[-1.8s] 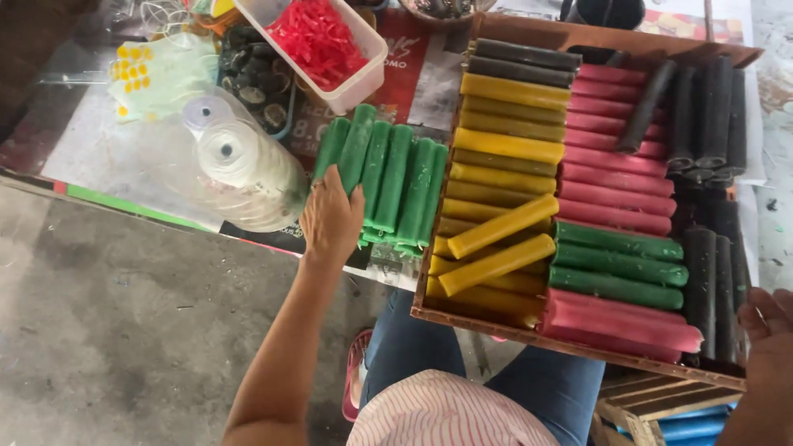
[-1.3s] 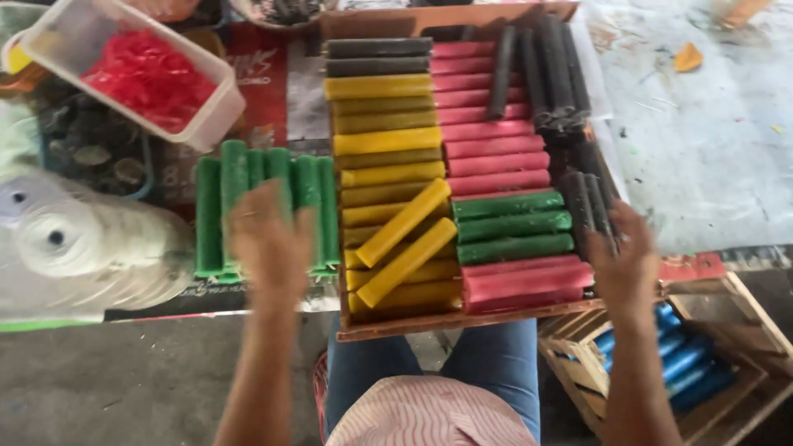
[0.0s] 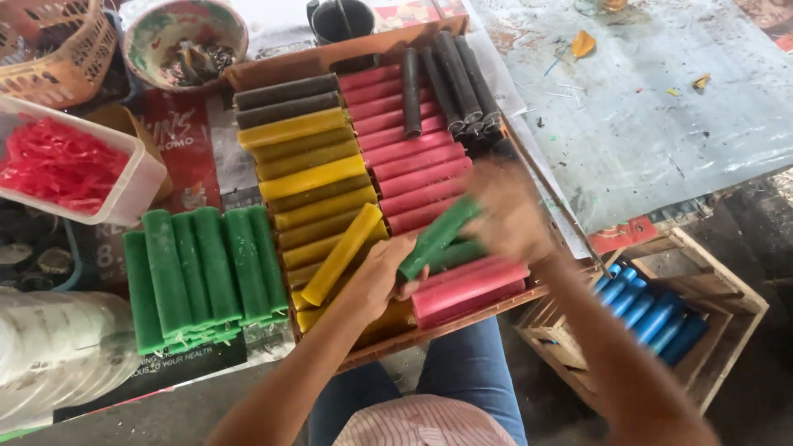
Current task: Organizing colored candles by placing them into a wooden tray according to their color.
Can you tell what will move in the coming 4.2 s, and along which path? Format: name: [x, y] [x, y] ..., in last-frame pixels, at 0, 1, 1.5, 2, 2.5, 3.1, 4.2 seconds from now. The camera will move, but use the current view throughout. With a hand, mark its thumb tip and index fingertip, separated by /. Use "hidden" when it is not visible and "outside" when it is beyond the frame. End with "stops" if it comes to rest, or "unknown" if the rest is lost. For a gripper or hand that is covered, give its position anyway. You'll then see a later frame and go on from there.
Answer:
green candle: [440, 238] [529, 211] [515, 201] [466, 247] [449, 263] [175, 256] [192, 257]
green candle: [461, 254] [461, 254] [461, 254] [461, 254] [461, 254] [461, 254] [416, 209]
left hand: [416, 236]/[429, 254] [475, 275]/[481, 256] [447, 212]/[463, 213] [438, 163]/[452, 181] [426, 264]/[451, 241] [197, 281]/[161, 274] [418, 213]/[411, 193]
right hand: [458, 224]/[466, 192] [584, 132]/[557, 166] [597, 155]/[573, 164] [477, 278]/[464, 270] [461, 291]/[455, 272] [493, 262]/[476, 244] [422, 227]/[416, 196]

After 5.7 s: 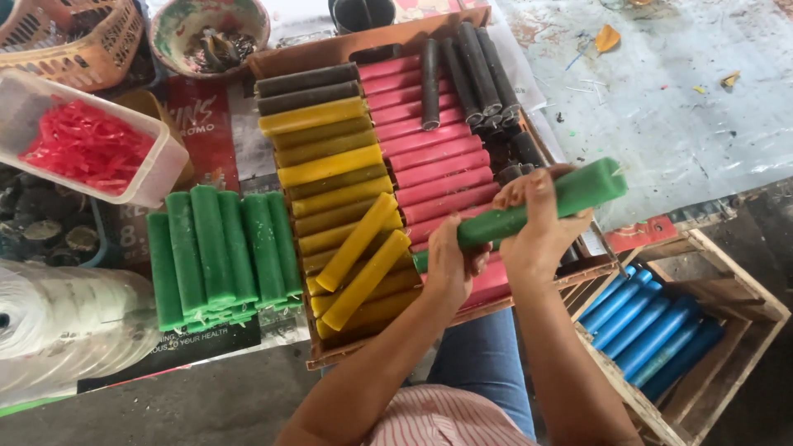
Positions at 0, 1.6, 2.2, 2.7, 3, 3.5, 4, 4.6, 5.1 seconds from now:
green candle: [540, 204] [717, 197] [136, 279] [163, 252] [158, 249] [159, 257] stops
green candle: [424, 261] [424, 261] [424, 261] [424, 261] [432, 254] [455, 210] [429, 192] [464, 166] [511, 185]
left hand: [456, 214]/[478, 226] [619, 235]/[625, 150] [252, 275]/[205, 234] [168, 264]/[151, 249] [168, 263]/[133, 250] [377, 250]/[361, 213] [454, 185]/[444, 176] [399, 181]/[405, 184] [436, 195]/[457, 223]
right hand: [539, 169]/[548, 167] [768, 184]/[727, 195] [553, 163]/[547, 146] [518, 185]/[518, 171] [466, 240]/[462, 221] [462, 204]/[460, 193] [427, 221]/[430, 157] [525, 159]/[524, 144] [571, 133]/[561, 140]

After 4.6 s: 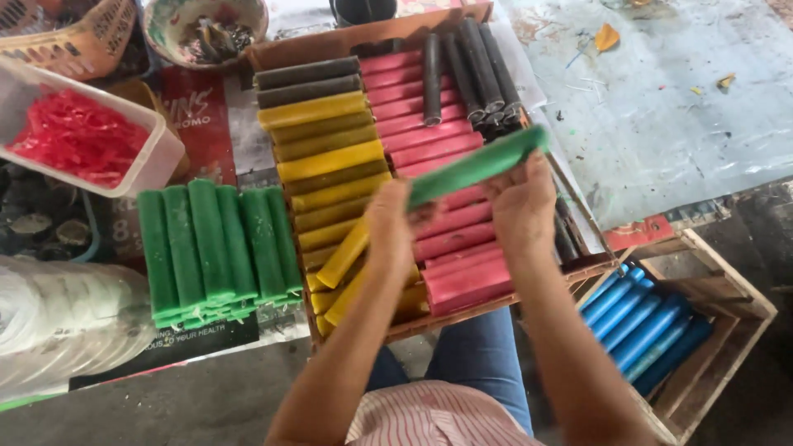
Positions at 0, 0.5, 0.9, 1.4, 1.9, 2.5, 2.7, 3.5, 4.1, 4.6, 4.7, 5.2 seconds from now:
green candle: [477, 167] [528, 186] [546, 176] [546, 173] [396, 239] [238, 226] [244, 229] [244, 238] stops
yellow candle: [347, 251] [347, 251] [347, 251] [347, 251] [347, 251] [347, 251] [347, 251] [347, 251] [347, 251] [347, 251] [347, 251] [364, 233]
left hand: [406, 180]/[411, 184] [442, 195]/[462, 224] [460, 194]/[442, 150] [402, 255]/[409, 237] [392, 300]/[386, 259] [260, 261]/[225, 237] [267, 265]/[237, 253] [397, 49]/[482, 15] [345, 170]/[360, 137] [401, 229]/[355, 226] [380, 208]/[397, 201] [363, 258]/[347, 228]
right hand: [534, 161]/[532, 146] [583, 135]/[572, 143] [601, 125]/[586, 137] [593, 124]/[582, 135] [389, 179]/[395, 168] [410, 234]/[413, 201] [417, 236]/[419, 204] [620, 150]/[669, 122] [580, 194]/[577, 173] [390, 267]/[377, 222] [370, 289]/[361, 228] [525, 209]/[547, 176]

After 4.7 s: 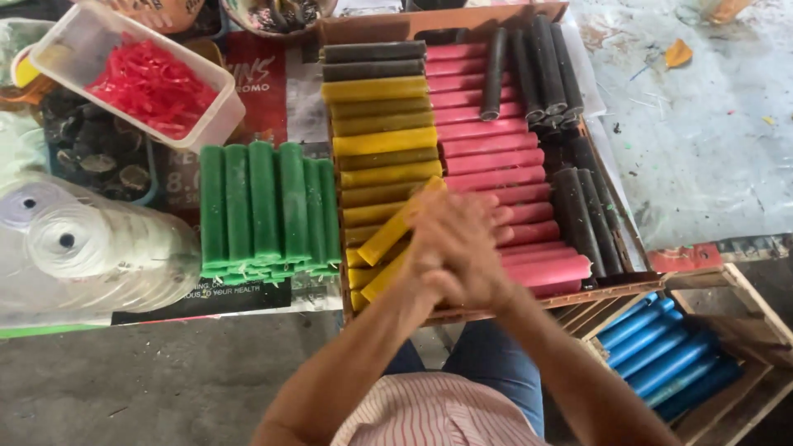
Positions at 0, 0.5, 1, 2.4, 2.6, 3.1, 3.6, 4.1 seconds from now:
yellow candle: [396, 225] [407, 215] [426, 203] [428, 239] [396, 247] [326, 206] [274, 88] [300, 107]
left hand: [439, 188]/[462, 182] [402, 240]/[391, 208] [409, 271]/[416, 255] [428, 284]/[422, 251] [368, 264]/[394, 257] [322, 221]/[337, 218] [285, 96]/[268, 97] [302, 116]/[291, 108]
right hand: [413, 268]/[411, 207] [578, 211]/[609, 180] [380, 289]/[366, 253] [432, 188]/[434, 167] [484, 193]/[484, 168] [536, 231]/[523, 216] [563, 234]/[548, 220] [595, 246]/[584, 226]

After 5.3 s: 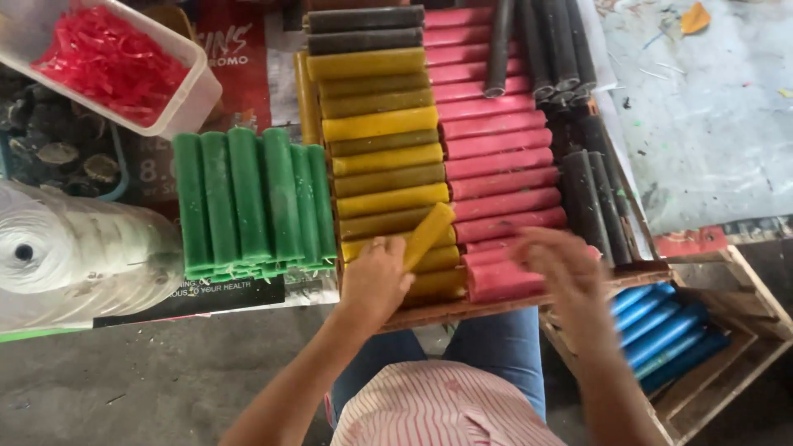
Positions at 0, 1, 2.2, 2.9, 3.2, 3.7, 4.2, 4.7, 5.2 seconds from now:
yellow candle: [419, 242] [476, 221] [283, 85] [288, 97] stops
yellow candle: [379, 124] [379, 124] [379, 124] [390, 124] [419, 151] [446, 229] [487, 249] [481, 248] [481, 220]
left hand: [413, 284]/[397, 244] [475, 297]/[470, 252] [283, 96]/[264, 84] [364, 145]/[346, 126] [411, 169]/[397, 174] [407, 244]/[429, 233] [470, 261]/[486, 255] [480, 260]/[489, 241] [437, 234]/[438, 208]
right hand: [540, 252]/[521, 231] [510, 126]/[498, 160] [590, 174]/[588, 144] [528, 232]/[516, 210] [464, 241]/[457, 216] [501, 169]/[486, 154] [561, 146]/[521, 140] [540, 148]/[503, 142] [530, 122]/[512, 132]

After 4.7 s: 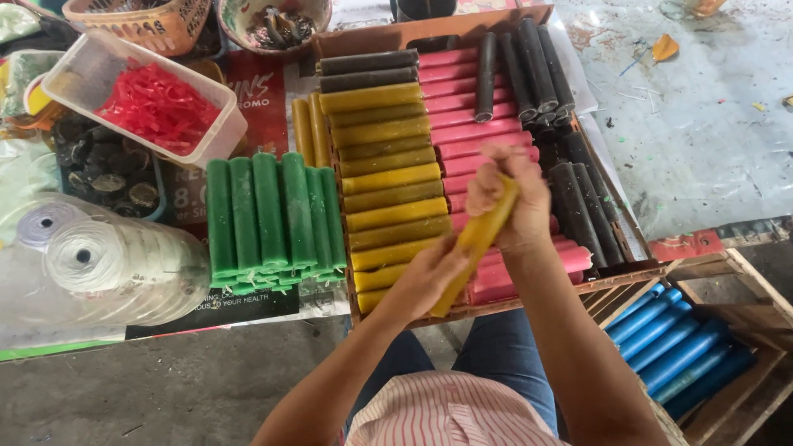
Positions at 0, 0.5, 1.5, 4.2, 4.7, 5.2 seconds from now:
yellow candle: [473, 245] [475, 225] [278, 125] stops
clear plastic tub of red strips: [145, 100] [145, 100] [145, 100] [162, 88] [146, 94] [132, 87]
left hand: [471, 253]/[480, 240] [435, 239]/[435, 217] [279, 139]/[269, 130] [197, 90]/[189, 22] [132, 107]/[137, 107] [163, 110]/[150, 96]
right hand: [517, 154]/[485, 152] [509, 135]/[497, 145] [589, 166]/[575, 153] unknown

